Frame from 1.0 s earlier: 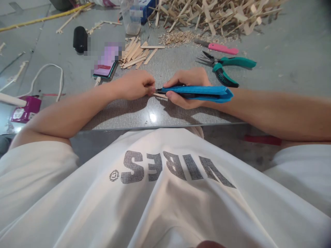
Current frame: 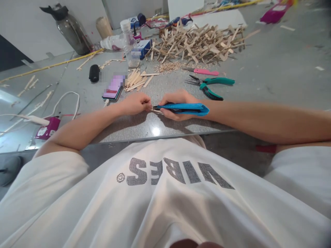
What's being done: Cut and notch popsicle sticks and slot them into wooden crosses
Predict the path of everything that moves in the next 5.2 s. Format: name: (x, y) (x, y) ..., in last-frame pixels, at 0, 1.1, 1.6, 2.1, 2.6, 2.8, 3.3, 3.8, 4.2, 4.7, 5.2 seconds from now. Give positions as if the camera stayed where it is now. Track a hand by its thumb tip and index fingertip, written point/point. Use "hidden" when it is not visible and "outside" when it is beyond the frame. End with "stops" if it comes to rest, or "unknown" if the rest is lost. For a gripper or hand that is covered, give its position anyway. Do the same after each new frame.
blue utility knife: (182, 109) (185, 110) (194, 98) (192, 100) (188, 102) (188, 102) (188, 102) (189, 103) (189, 103) (189, 103) (188, 107)
wooden popsicle stick: (157, 112) (157, 111) (157, 108) (137, 72) (115, 56) (115, 56) (120, 57) (120, 58) (120, 58) (118, 57) (157, 90)
left hand: (150, 108)/(145, 111) (151, 107)/(144, 110) (150, 106)/(145, 110) (139, 81)/(135, 82) (115, 61)/(115, 64) (113, 59)/(114, 63) (116, 63)/(117, 66) (116, 63)/(117, 67) (117, 63)/(118, 67) (116, 61)/(117, 64) (154, 98)/(150, 101)
right hand: (163, 114)/(160, 110) (164, 118)/(159, 111) (171, 100)/(166, 95) (169, 101)/(166, 96) (167, 104)/(165, 99) (166, 104)/(165, 99) (167, 104)/(165, 100) (167, 105)/(165, 100) (167, 105)/(165, 101) (167, 106)/(165, 101) (169, 102)/(168, 97)

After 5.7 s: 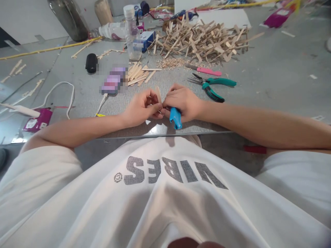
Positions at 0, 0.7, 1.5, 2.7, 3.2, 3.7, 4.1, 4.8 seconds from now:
blue utility knife: (175, 116) (199, 102) (193, 103) (191, 119) (191, 119) (192, 118) stops
wooden popsicle stick: (160, 98) (160, 112) (160, 112) (157, 119) stops
left hand: (164, 107)/(157, 103) (152, 106)/(148, 110) (152, 106)/(150, 111) (151, 115)/(145, 120) stops
right hand: (162, 111)/(168, 111) (174, 112)/(169, 102) (164, 109)/(163, 105) (162, 124)/(157, 118) unknown

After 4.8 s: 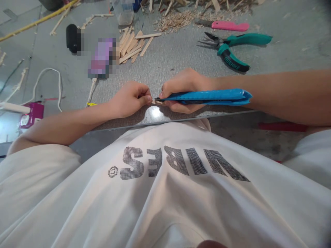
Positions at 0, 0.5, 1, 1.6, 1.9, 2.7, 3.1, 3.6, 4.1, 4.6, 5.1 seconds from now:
blue utility knife: (204, 97) (201, 104) (200, 98) (202, 89) (200, 92) (198, 91) (200, 91) (201, 91) (204, 87) (199, 90) (198, 96)
wooden popsicle stick: (157, 103) (158, 101) (158, 97) (158, 102) (158, 104) (155, 102) stops
left hand: (149, 99)/(145, 105) (150, 97)/(145, 103) (149, 96)/(149, 93) (144, 118)/(164, 113) (146, 120)/(175, 119) (146, 121)/(175, 115) (145, 118)/(177, 118) (146, 119)/(173, 110) (146, 116)/(177, 123) (148, 118)/(175, 121) (148, 120)/(176, 122)
right hand: (173, 109)/(162, 103) (168, 105)/(164, 104) (165, 104)/(163, 100) (166, 102)/(160, 99) (164, 103)/(158, 104) (162, 104)/(159, 103) (163, 103)/(158, 102) (162, 105)/(157, 102) (165, 101)/(159, 99) (162, 104)/(155, 100) (161, 104)/(155, 101)

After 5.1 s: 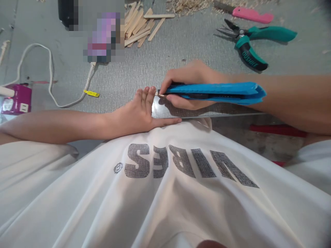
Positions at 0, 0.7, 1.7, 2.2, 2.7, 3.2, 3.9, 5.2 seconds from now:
blue utility knife: (212, 92) (217, 91) (218, 82) (213, 88) (215, 86) (219, 85) (219, 80) (216, 83)
left hand: (151, 114)/(183, 119) (150, 113)/(182, 118) (153, 119)/(177, 105) (151, 114)/(182, 116) (149, 113)/(181, 113) (149, 114)/(179, 109) (152, 115)/(182, 116) (153, 120)/(176, 105)

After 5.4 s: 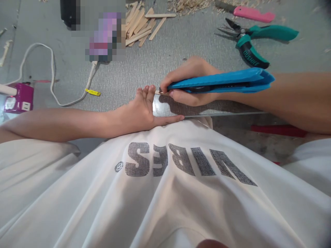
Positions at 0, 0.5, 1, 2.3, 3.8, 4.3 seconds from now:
blue utility knife: (217, 83) (219, 80) (221, 78) (219, 82) (218, 74) (237, 73)
wooden popsicle stick: (159, 93) (159, 93) (159, 93) (160, 93) (164, 95) (167, 96)
left hand: (150, 112)/(184, 118) (150, 109)/(184, 117) (151, 113)/(182, 110) (153, 115)/(185, 116) (152, 112)/(168, 104) (150, 110)/(167, 101)
right hand: (169, 93)/(164, 95) (172, 94)/(162, 95) (173, 95)/(163, 96) (170, 98)/(162, 95) (170, 86)/(164, 79) (177, 94)/(173, 92)

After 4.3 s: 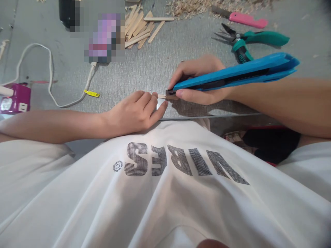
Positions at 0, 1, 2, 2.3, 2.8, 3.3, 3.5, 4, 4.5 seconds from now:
blue utility knife: (233, 76) (223, 88) (228, 81) (235, 73) (225, 81) (223, 83) (223, 87) (226, 87) (227, 87)

